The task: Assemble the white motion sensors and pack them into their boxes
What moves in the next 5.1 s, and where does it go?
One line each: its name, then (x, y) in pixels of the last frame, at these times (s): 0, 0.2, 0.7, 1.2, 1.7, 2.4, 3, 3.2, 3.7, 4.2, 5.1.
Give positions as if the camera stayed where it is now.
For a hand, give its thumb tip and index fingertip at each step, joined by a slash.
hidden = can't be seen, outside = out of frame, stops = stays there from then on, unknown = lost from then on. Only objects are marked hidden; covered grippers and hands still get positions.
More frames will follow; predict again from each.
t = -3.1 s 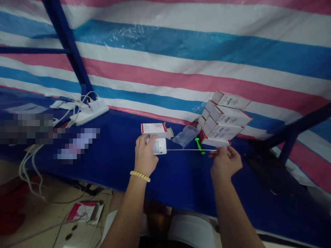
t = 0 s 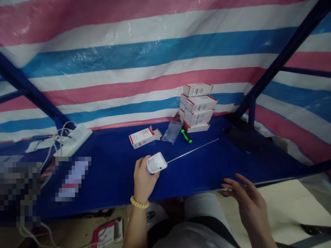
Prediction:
white motion sensor with antenna: (156, 164) (149, 160) (159, 142) (159, 168) (153, 168) (156, 139) (152, 140) (159, 141) (157, 140) (156, 143) (165, 139)
left hand: (153, 169)/(150, 155) (147, 164)/(146, 150) (155, 148)/(154, 133) (159, 175)/(151, 162) (154, 177)/(145, 163) (157, 145)/(149, 134) (154, 147)/(145, 136) (160, 148)/(151, 136) (159, 147)/(149, 137) (159, 148)/(148, 139) (168, 147)/(162, 135)
right hand: (229, 180)/(232, 173) (223, 163)/(230, 154) (206, 135)/(217, 135) (183, 195)/(190, 174) (173, 156)/(178, 150) (176, 131)/(175, 127) (172, 142)/(172, 129) (167, 146)/(163, 136) (164, 146)/(166, 128) (162, 148)/(159, 134) (165, 140)/(165, 136)

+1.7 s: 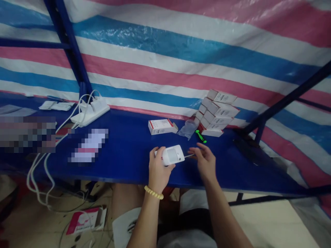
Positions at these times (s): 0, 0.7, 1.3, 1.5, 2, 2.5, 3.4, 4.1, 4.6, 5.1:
white motion sensor with antenna: (172, 156) (176, 131) (173, 131) (178, 133) (176, 132) (176, 134) (185, 133) (176, 127) (172, 128) (183, 136)
clear plastic bag: (188, 129) (188, 129) (188, 129) (188, 129) (188, 129) (188, 129) (188, 129) (189, 129) (190, 136) (186, 138)
left hand: (171, 165)/(166, 149) (176, 137)/(172, 124) (172, 138)/(168, 124) (177, 141)/(172, 126) (177, 140)/(171, 126) (177, 140)/(170, 128) (187, 141)/(183, 128) (182, 133)/(173, 125) (170, 128)/(174, 122) (184, 136)/(185, 134)
right hand: (196, 148)/(198, 145) (199, 128)/(195, 125) (190, 138)/(190, 127) (185, 140)/(181, 130) (182, 139)/(186, 124) (182, 140)/(179, 128) (188, 133)/(185, 131) (189, 136)/(188, 136) (203, 132)/(206, 136) (196, 128)/(196, 130)

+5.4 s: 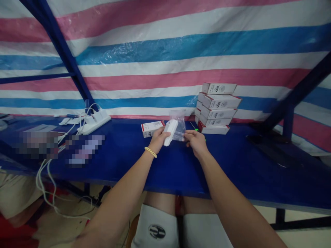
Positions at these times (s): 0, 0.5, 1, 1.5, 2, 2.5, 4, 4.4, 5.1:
white motion sensor with antenna: (170, 132) (176, 131) (191, 136) (182, 152) (181, 145) (178, 140) (174, 137) (174, 138) (175, 140)
clear plastic bag: (178, 125) (168, 124) (167, 126) (167, 128) (170, 127) (171, 122) (170, 122) (175, 122) (174, 127)
left hand: (170, 133)/(171, 128) (178, 140)/(174, 130) (167, 133)/(166, 127) (164, 129)/(165, 130) (168, 128)/(168, 130) (169, 128)/(167, 128) (176, 133)/(171, 126) (180, 140)/(173, 128) (174, 144)/(173, 133)
right hand: (182, 133)/(185, 131) (178, 132)/(177, 130) (193, 128)/(186, 129) (179, 144)/(176, 144) (176, 137)/(182, 130) (176, 136)/(176, 132) (173, 139)/(177, 128) (177, 133)/(175, 131) (178, 140)/(176, 130)

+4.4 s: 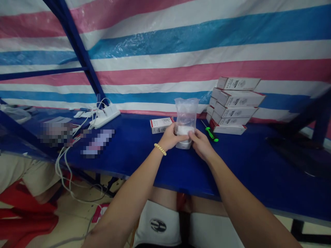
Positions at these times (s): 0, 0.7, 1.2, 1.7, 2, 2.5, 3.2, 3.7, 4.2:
white motion sensor with antenna: (184, 136) (185, 138) (186, 139) (185, 138) (184, 138) (185, 137) (181, 133) (176, 130) (179, 131)
clear plastic bag: (186, 119) (185, 125) (188, 130) (187, 132) (186, 134) (186, 136) (181, 135) (177, 132) (180, 132)
left hand: (190, 138)/(183, 125) (185, 142)/(183, 130) (188, 141)/(187, 130) (189, 142)/(185, 127) (191, 145)/(187, 130) (190, 147)/(186, 137) (184, 132)/(183, 130) (175, 121)/(174, 121) (182, 129)/(182, 127)
right hand: (188, 131)/(185, 128) (189, 138)/(187, 128) (190, 139)/(187, 129) (190, 137)/(186, 130) (189, 138)/(188, 128) (186, 139)/(189, 129) (185, 138)/(183, 134) (185, 142)/(188, 127) (187, 137)/(184, 137)

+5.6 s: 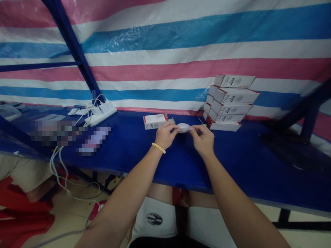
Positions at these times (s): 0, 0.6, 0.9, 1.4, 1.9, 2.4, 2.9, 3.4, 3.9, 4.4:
white motion sensor with antenna: (183, 128) (182, 130) (181, 131) (185, 134) (185, 139) (190, 134) (197, 129) (191, 128) (197, 126) (198, 124)
clear plastic bag: (183, 128) (182, 130) (182, 131) (185, 136) (184, 141) (186, 135) (193, 129) (189, 128) (195, 126) (195, 124)
white and red cardboard box: (155, 121) (155, 121) (155, 121) (155, 121) (155, 121) (155, 121) (159, 123) (162, 129) (171, 128) (173, 124)
left hand: (180, 129)/(181, 129) (178, 128)/(175, 134) (178, 129)/(174, 134) (177, 135)/(172, 137) (180, 137)/(171, 138) (165, 126)/(165, 118) (166, 131)/(165, 120) (170, 138)/(165, 120) (181, 134)/(175, 118) (177, 130)/(171, 114)
right hand: (191, 128)/(189, 128) (187, 130)/(187, 135) (183, 132)/(188, 132) (180, 139)/(194, 118) (177, 146)/(184, 128) (182, 134)/(192, 128) (190, 129)/(201, 125) (184, 127)/(195, 122) (189, 127)/(203, 118) (190, 125)/(202, 117)

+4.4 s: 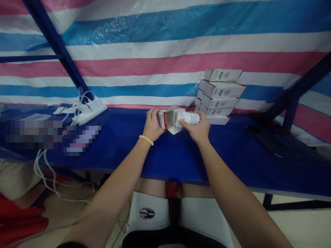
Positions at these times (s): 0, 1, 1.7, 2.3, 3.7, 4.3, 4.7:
white motion sensor with antenna: (188, 119) hidden (167, 118) (174, 121) hidden hidden hidden
white and red cardboard box: (163, 120) (164, 120) (167, 118) (171, 123) (173, 128) stops
left hand: (168, 126)/(161, 109) (169, 126)/(161, 111) (176, 129)/(159, 114) (178, 136)/(163, 117) (171, 119)/(167, 110) (170, 115)/(167, 114) (169, 117)/(172, 115)
right hand: (180, 120)/(192, 112) (172, 130)/(176, 116) (177, 122)/(187, 113) (184, 119)/(185, 122) (182, 118)/(178, 112) (184, 116)/(181, 112) (182, 117)/(180, 107)

